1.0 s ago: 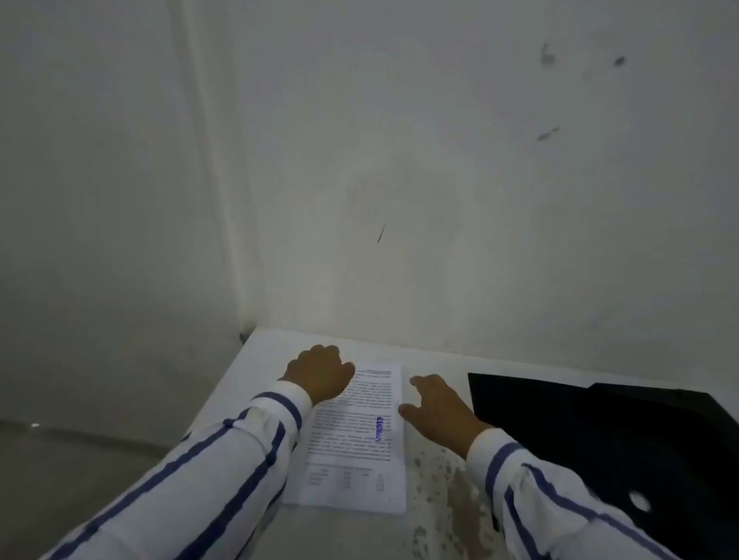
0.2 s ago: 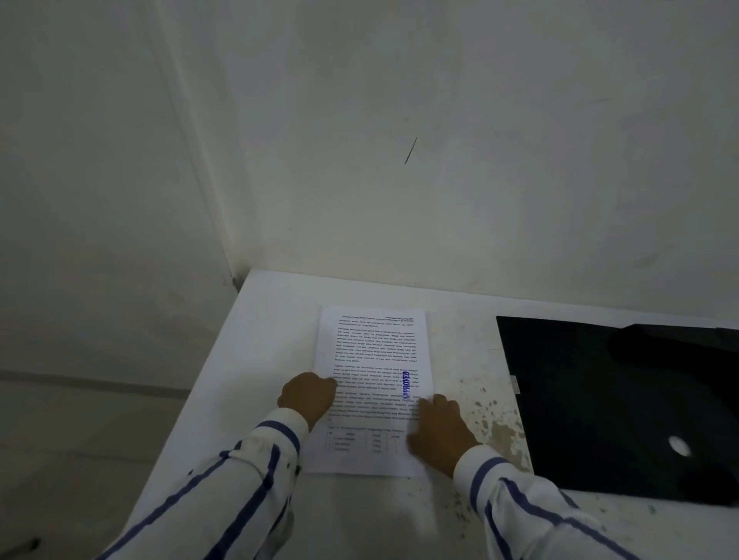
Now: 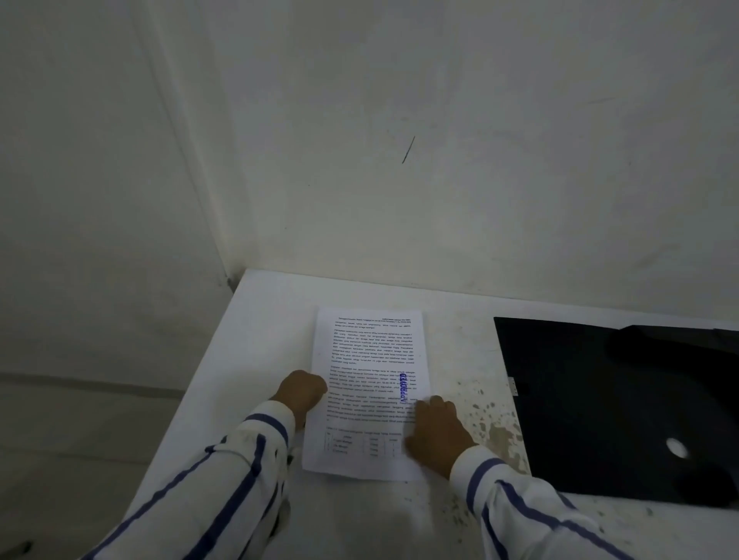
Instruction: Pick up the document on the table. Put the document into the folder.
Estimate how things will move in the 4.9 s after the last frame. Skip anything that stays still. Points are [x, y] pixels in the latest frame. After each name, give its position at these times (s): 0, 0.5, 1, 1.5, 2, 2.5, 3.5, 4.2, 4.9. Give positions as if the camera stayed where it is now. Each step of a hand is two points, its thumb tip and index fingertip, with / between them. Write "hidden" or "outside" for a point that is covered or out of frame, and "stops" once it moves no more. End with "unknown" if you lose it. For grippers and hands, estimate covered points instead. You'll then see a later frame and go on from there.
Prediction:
stamped white paper document: [367, 390] [373, 369] [422, 365] [575, 371] [650, 411] [626, 410] [624, 408] [696, 417] [738, 419]
left hand: [318, 392]/[325, 392] [324, 386]/[333, 381] [364, 370]/[380, 368] [510, 366]/[532, 376] [585, 412]/[602, 417] [570, 412]/[564, 410] [559, 414]/[564, 397] [633, 420]/[625, 401] [674, 423]/[665, 404]
right hand: [406, 429]/[414, 406] [413, 401]/[423, 393] [476, 396]/[475, 384] [619, 406]/[621, 395] [699, 438]/[698, 434] [672, 432]/[664, 423] outside outside outside

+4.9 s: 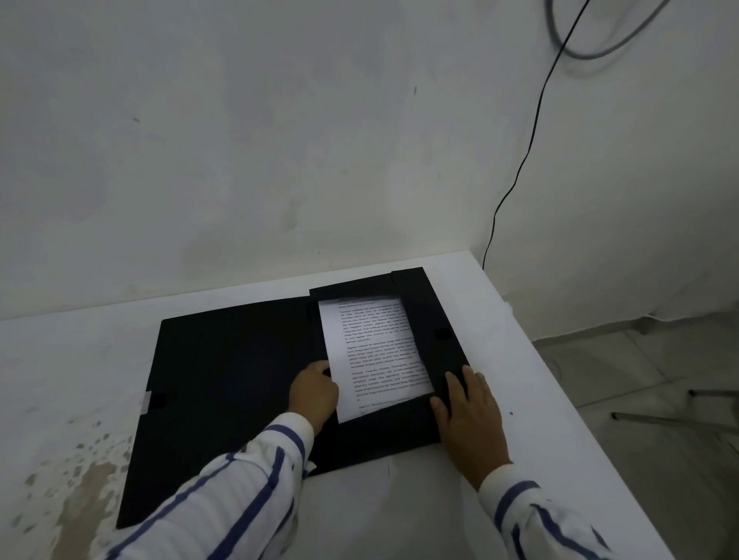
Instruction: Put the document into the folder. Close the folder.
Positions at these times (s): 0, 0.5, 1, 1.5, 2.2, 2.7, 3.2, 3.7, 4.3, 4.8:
black box folder: [306, 381] [306, 381] [306, 381] [306, 381] [306, 381] [308, 375] [376, 350] [396, 358] stops
left hand: [324, 386]/[333, 365] [331, 385]/[336, 362] [339, 378]/[344, 365] [263, 403]/[258, 386] [139, 438]/[141, 448] [129, 360]/[162, 362] [344, 351]/[344, 317] [375, 381]/[351, 346] [375, 383]/[352, 350] [351, 381]/[330, 346]
right hand: [434, 397]/[449, 373] [434, 397]/[450, 374] [434, 400]/[450, 378] [350, 414]/[363, 381] [230, 475]/[242, 425] [178, 408]/[200, 375] [383, 318]/[389, 274] [462, 373]/[461, 351] [430, 376]/[443, 345] [394, 380]/[412, 344]

